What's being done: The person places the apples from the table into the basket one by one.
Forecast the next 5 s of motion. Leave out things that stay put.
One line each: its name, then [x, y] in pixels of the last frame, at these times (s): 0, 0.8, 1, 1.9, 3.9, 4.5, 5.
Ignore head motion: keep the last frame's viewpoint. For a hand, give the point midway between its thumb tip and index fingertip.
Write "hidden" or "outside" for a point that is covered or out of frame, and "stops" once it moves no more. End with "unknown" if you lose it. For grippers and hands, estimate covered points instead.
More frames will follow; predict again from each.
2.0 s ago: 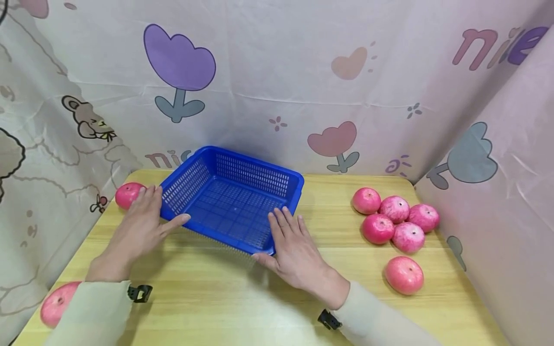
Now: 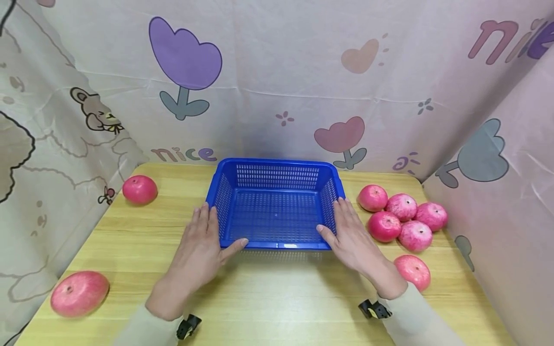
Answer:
pinkish-red apple: [80, 294] [80, 294] [80, 294] [80, 294] hidden [98, 281] [122, 263]

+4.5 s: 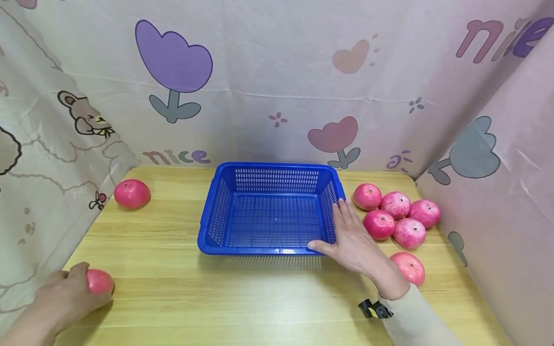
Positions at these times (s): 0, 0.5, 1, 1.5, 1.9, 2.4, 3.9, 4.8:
pinkish-red apple: [90, 288] [115, 269] [141, 236] [203, 192] [238, 186] [243, 186] [245, 197] [246, 197]
left hand: [80, 287] [106, 270] [132, 234] [199, 193] [233, 188] [240, 187] [241, 194] [248, 192]

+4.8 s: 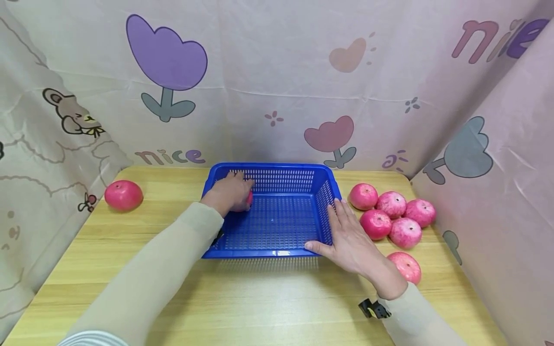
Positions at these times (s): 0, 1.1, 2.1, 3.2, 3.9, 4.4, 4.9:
left hand: [243, 193] [239, 188] [239, 188] [140, 172] [121, 186] [121, 191] [119, 194]

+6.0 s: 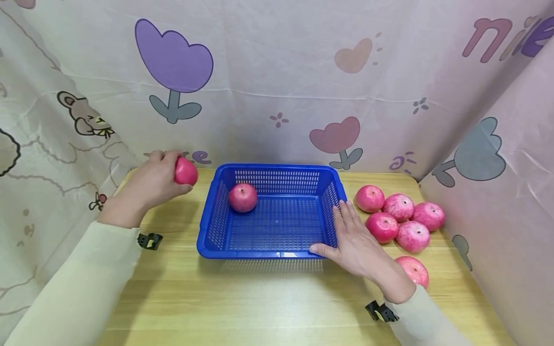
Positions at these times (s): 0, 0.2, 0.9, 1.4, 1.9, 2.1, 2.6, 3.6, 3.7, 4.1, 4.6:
deep red apple: [182, 172] [205, 169] [272, 184] [279, 193] [279, 197] stops
left hand: [177, 170] [202, 168] [270, 184] [277, 192] [277, 194] stops

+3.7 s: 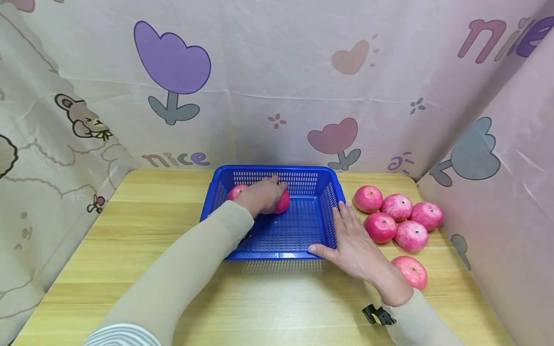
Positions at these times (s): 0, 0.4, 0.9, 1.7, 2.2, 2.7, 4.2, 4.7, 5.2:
left hand: [278, 194] [276, 195] [277, 198] [276, 197] [277, 197] [274, 190] [216, 231] stops

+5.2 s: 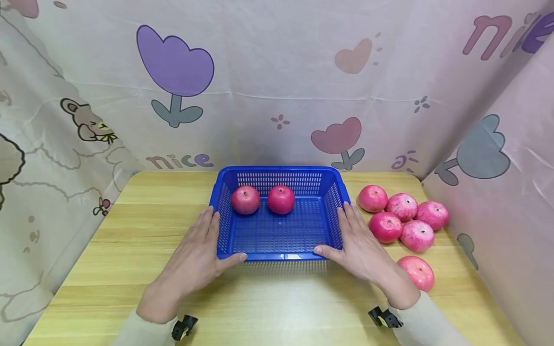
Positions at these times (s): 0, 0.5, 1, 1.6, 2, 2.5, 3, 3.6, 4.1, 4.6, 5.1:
light coral-pink apple: [415, 274] [415, 274] [415, 274] [415, 274] [409, 273] [394, 265] [388, 263] [369, 211] [329, 186] [314, 193] [313, 198]
right hand: [324, 227] [325, 229] [346, 228] [395, 248] [400, 264] [389, 256] [380, 257] [358, 207] [318, 187] [304, 194] [302, 201]

